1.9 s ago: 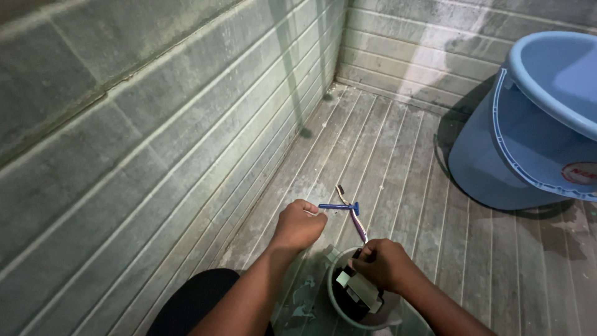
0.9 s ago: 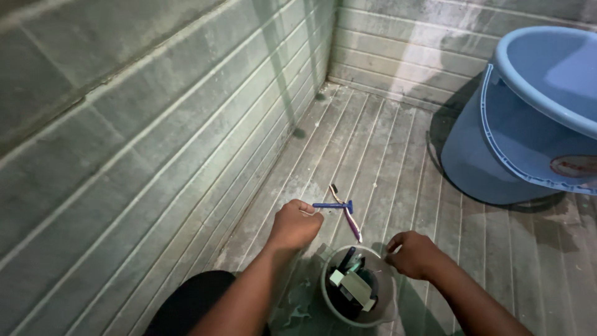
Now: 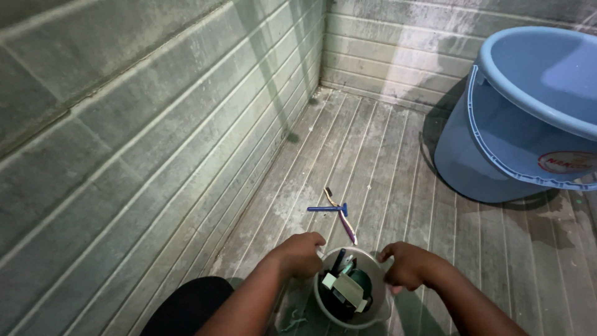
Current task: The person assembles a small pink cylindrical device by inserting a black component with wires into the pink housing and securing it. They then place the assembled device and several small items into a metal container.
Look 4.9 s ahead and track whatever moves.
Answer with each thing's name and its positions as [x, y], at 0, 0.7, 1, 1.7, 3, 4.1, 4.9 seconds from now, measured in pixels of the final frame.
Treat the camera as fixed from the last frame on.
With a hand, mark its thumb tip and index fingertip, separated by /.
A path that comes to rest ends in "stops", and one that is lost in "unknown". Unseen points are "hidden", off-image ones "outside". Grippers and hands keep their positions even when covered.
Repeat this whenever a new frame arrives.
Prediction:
translucent grey plastic mug: [351, 287] [343, 278] [342, 277] [347, 278] stops
blue disposable razor: [328, 209] [328, 209] [328, 209] [339, 207] [342, 193] [340, 241] [338, 247]
left hand: [317, 265]/[321, 242] [310, 266]/[310, 243] [305, 264]/[302, 252] [319, 225]/[324, 215] [323, 203]/[327, 200] [330, 244]/[318, 234] [337, 239]/[329, 235]
right hand: [389, 280]/[381, 261] [370, 250]/[370, 238] [371, 255]/[371, 241] [385, 274]/[383, 261] [385, 277]/[383, 262] [389, 280]/[386, 261] [388, 275]/[384, 259]

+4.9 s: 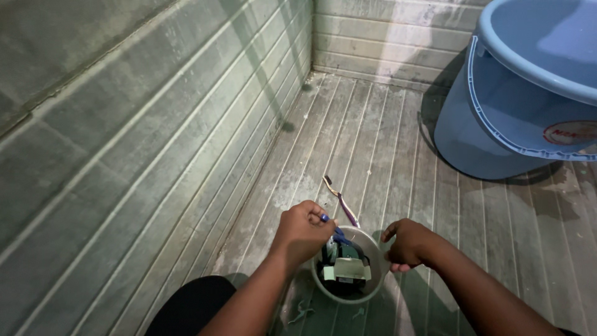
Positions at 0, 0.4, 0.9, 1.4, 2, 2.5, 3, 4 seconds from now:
blue disposable razor: [336, 232] [343, 232] [340, 234] [341, 237] [339, 243] [342, 250] stops
left hand: [334, 224]/[326, 221] [343, 227]/[338, 223] [342, 235]/[339, 228] [340, 235]/[342, 228] [336, 242]/[330, 248] [326, 253]/[326, 246] [326, 257]/[327, 244] [311, 247]/[303, 237]
right hand: [388, 256]/[384, 241] [388, 256]/[385, 242] [387, 255]/[384, 241] [386, 254]/[384, 240] [386, 254]/[383, 240] [387, 255]/[385, 240] [387, 254]/[384, 241] [363, 219]/[367, 216]

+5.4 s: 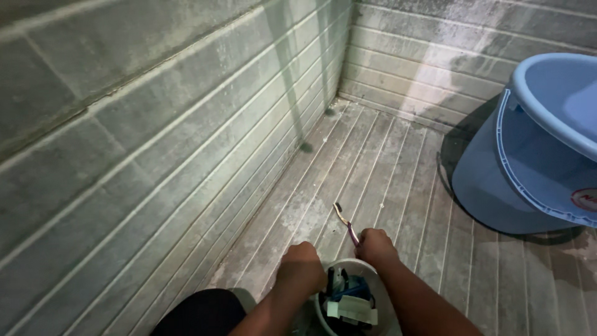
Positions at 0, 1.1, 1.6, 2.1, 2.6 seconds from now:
purple and white toothbrush: [351, 230] [381, 260] [366, 280] [357, 281] [362, 270]
right hand: [358, 251]/[362, 245] [387, 295]/[387, 290] [378, 317]/[383, 300] [378, 314]/[372, 300] [366, 290]/[370, 281]

